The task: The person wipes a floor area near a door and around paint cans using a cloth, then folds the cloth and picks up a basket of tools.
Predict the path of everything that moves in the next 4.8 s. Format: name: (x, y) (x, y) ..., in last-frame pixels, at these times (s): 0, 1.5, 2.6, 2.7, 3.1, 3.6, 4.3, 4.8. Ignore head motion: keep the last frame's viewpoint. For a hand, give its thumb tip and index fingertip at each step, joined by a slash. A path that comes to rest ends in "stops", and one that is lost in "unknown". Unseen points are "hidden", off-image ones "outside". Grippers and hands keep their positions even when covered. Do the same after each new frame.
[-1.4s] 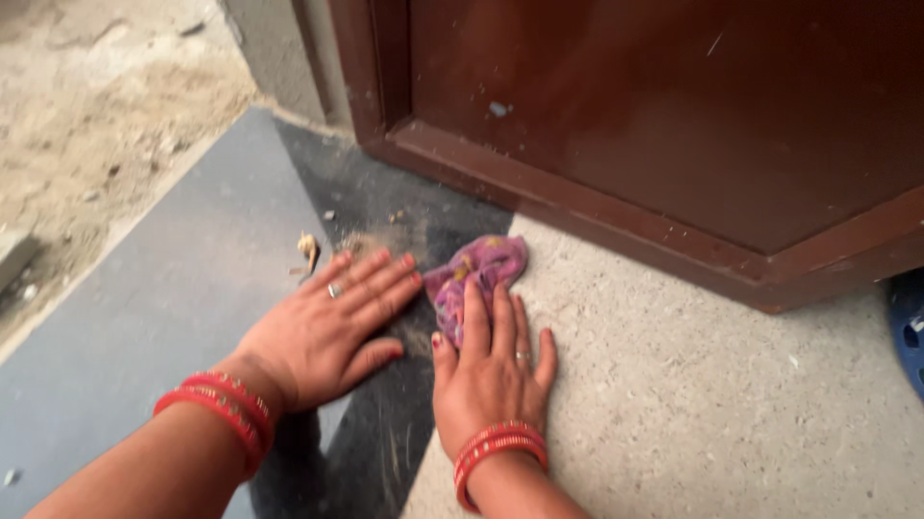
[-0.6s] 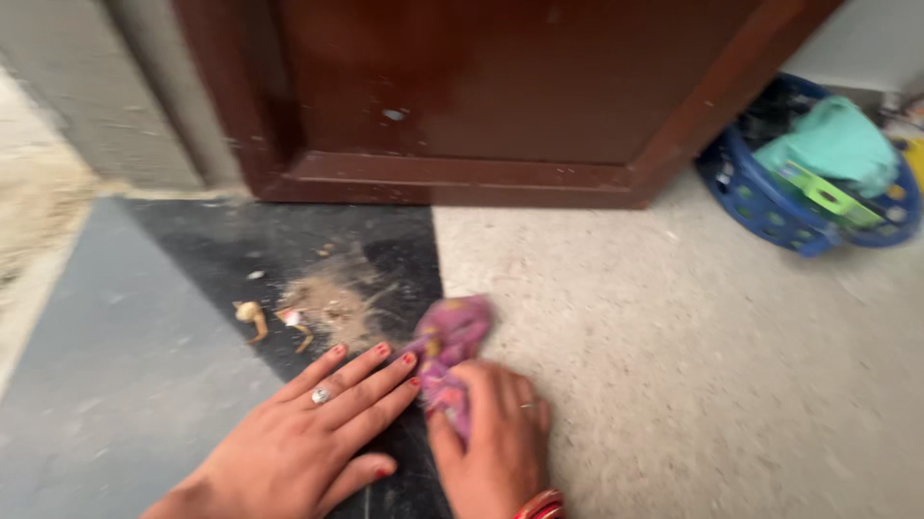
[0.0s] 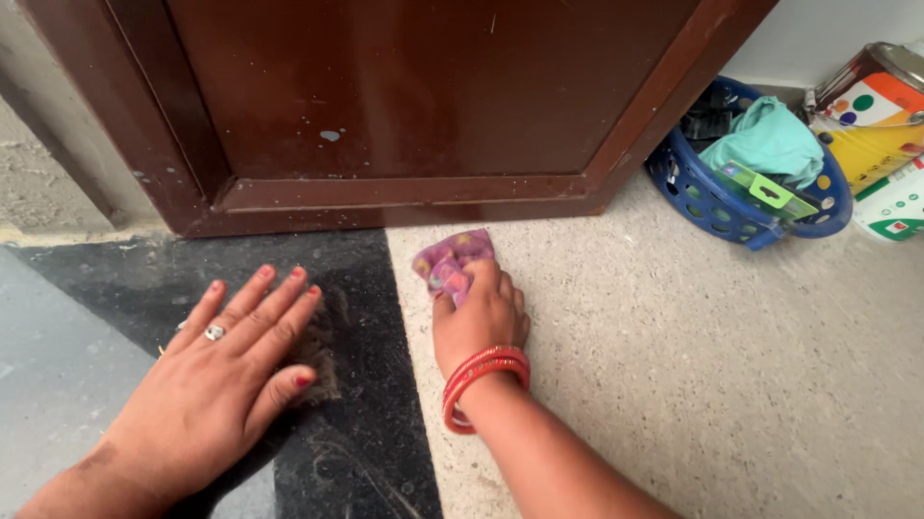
purple patterned cloth: (453, 264) (298, 277) (300, 263) stops
left hand: (308, 373)/(308, 291) (214, 373)/(210, 290) (263, 332)/(267, 263) (252, 317)/(256, 246) (209, 309)/(183, 243) (230, 321)/(215, 253) (237, 310)/(225, 243) (164, 318)/(136, 242)
right hand: (438, 294)/(460, 269) (271, 291)/(286, 275) (324, 265)/(335, 243) (323, 265)/(334, 240) (318, 266)/(330, 242) (315, 270)/(327, 241) stops

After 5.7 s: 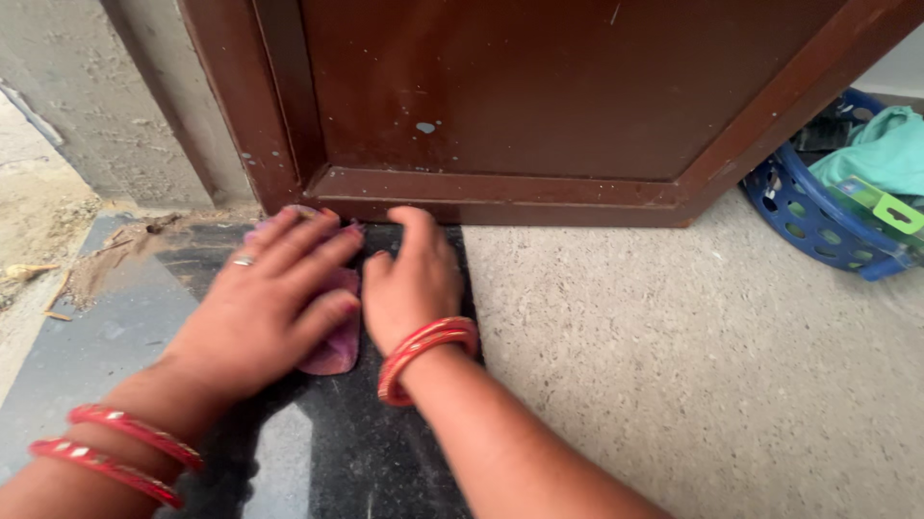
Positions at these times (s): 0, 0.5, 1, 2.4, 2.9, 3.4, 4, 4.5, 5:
purple patterned cloth: (315, 288) (284, 258) (161, 252) (296, 260) (145, 248) (232, 266) (195, 243) (388, 247) (275, 259)
left hand: (344, 304)/(350, 237) (295, 300)/(304, 241) (214, 312)/(185, 254) (302, 297)/(312, 237) (201, 268)/(125, 227) (280, 315)/(284, 241) (237, 270)/(219, 221) (303, 221)/(304, 206) (347, 260)/(354, 214)
right hand: (378, 253)/(394, 213) (388, 285)/(393, 261) (387, 286)/(392, 261) (398, 289)/(397, 262) (396, 291)/(395, 268) (395, 290)/(394, 268) (387, 291)/(387, 265) (436, 284)/(431, 270) (330, 269)/(328, 233)

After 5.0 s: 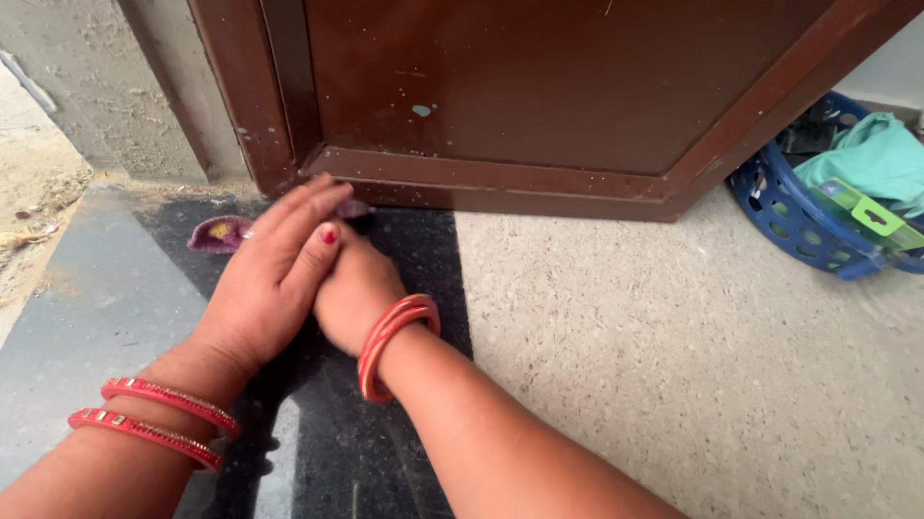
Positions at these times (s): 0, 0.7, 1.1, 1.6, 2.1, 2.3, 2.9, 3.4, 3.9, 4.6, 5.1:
purple patterned cloth: (260, 234) (237, 226) (144, 228) (95, 225) (80, 208) (231, 269) (120, 227) (354, 292) (134, 288) (420, 298) (261, 353)
left hand: (332, 236)/(341, 191) (287, 267)/(297, 225) (213, 230)/(198, 197) (137, 243)/(128, 222) (182, 286)/(165, 203) (280, 309)/(298, 247) (181, 296)/(191, 211) (378, 337)/(405, 283) (217, 331)/(208, 234) (293, 245)/(288, 236) (257, 252)/(250, 232)
right hand: (316, 246)/(315, 210) (290, 290)/(309, 243) (271, 305)/(277, 261) (267, 308)/(276, 266) (278, 303)/(284, 269) (315, 286)/(312, 252) (323, 273)/(323, 251) (432, 298)/(443, 282) (313, 343)/(326, 318) (411, 364)/(420, 320) (301, 388)/(297, 355)

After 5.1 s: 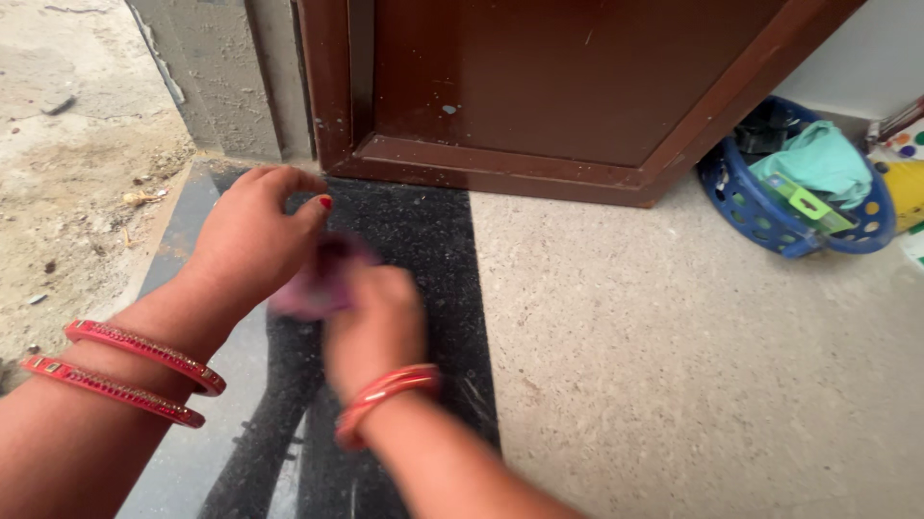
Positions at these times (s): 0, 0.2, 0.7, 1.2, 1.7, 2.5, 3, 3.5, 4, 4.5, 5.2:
purple patterned cloth: (321, 281) (400, 266) (231, 284) (249, 199) (277, 212) (365, 252) (317, 239) (308, 229) (299, 219) (478, 237) (591, 277)
left hand: (323, 203)/(315, 189) (337, 218)/(329, 201) (250, 213)/(257, 228) (197, 105)/(199, 100) (278, 117)/(286, 92) (431, 307)/(435, 249) (359, 268)/(361, 228) (273, 241)/(280, 216) (275, 213)/(274, 184) (355, 213)/(347, 181) (504, 229)/(483, 190)
right hand: (350, 310)/(347, 286) (414, 319)/(422, 291) (249, 289)/(249, 234) (268, 265)/(307, 199) (298, 227)/(320, 185) (416, 261)/(426, 246) (327, 248)/(352, 209) (193, 343)/(195, 308) (280, 201)/(320, 175) (492, 219)/(506, 207) (590, 293)/(595, 262)

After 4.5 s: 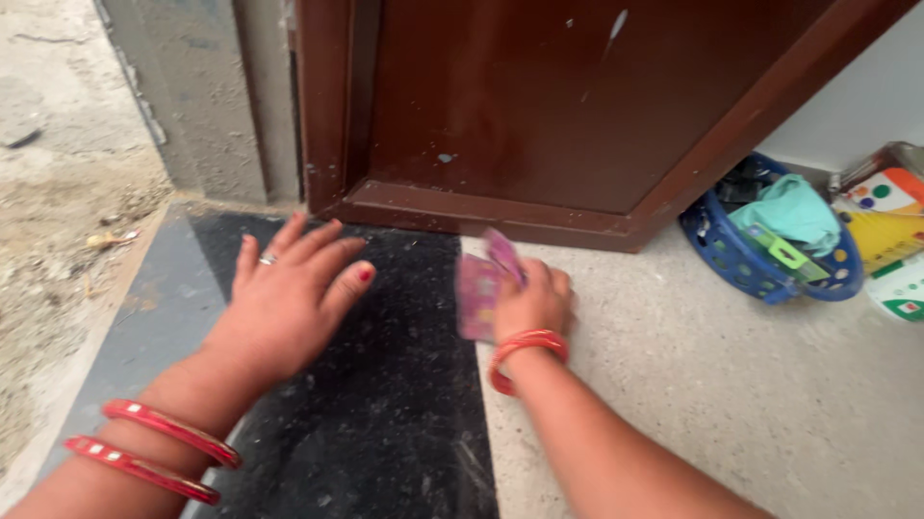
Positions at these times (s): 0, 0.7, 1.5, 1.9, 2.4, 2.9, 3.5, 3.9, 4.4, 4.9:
purple patterned cloth: (485, 288) (596, 326) (709, 205) (749, 201) (777, 239) (697, 291) (650, 253) (630, 252) (738, 321) (717, 339)
left hand: (368, 275)/(357, 238) (519, 291)/(494, 247) (695, 190)/(649, 183) (739, 142)/(732, 141) (781, 165)/(766, 149) (694, 242)/(675, 198) (643, 234)/(663, 166) (638, 226)/(662, 162) (650, 238)/(665, 159) (735, 291)/(735, 209)
right hand: (499, 272)/(513, 259) (595, 343)/(599, 311) (732, 200)/(721, 187) (763, 218)/(726, 189) (776, 223)/(772, 185) (694, 301)/(675, 282) (636, 281)/(645, 249) (633, 296)/(621, 260) (781, 355)/(752, 341) (741, 363)/(712, 356)

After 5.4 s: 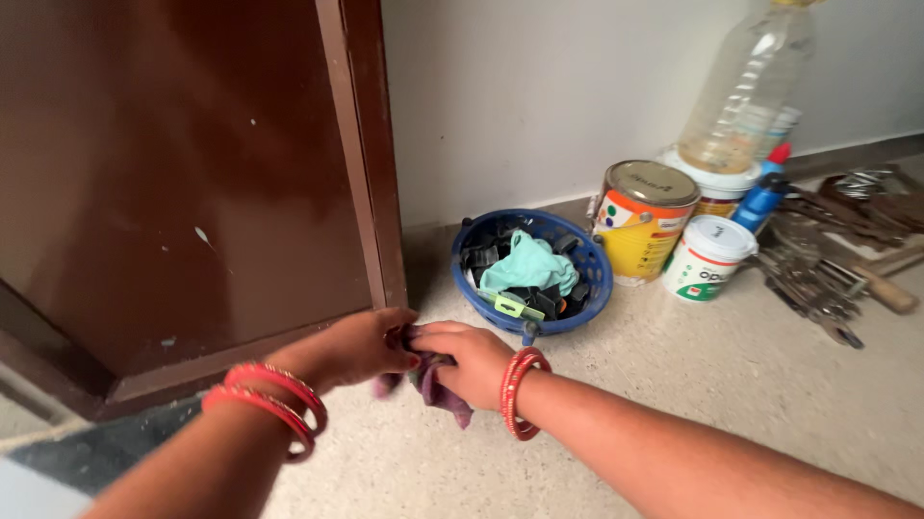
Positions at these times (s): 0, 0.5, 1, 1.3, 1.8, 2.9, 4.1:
purple patterned cloth: (429, 375) (504, 335) (625, 357) (644, 328) (629, 338) (620, 308) (519, 380)
blue plastic basket of tools: (531, 271) (531, 271) (548, 261) (532, 270) (526, 286) (503, 286) (509, 270)
left hand: (416, 364)/(415, 326) (485, 322)/(478, 297) (562, 332)/(541, 318) (594, 327)/(583, 332) (565, 337)/(552, 335) (493, 320)/(490, 320) (484, 283)/(499, 281)
right hand: (442, 369)/(410, 343) (501, 359)/(475, 308) (648, 362)/(607, 331) (674, 342)/(644, 314) (648, 374)/(627, 346) (616, 335)/(613, 307) (545, 421)/(513, 390)

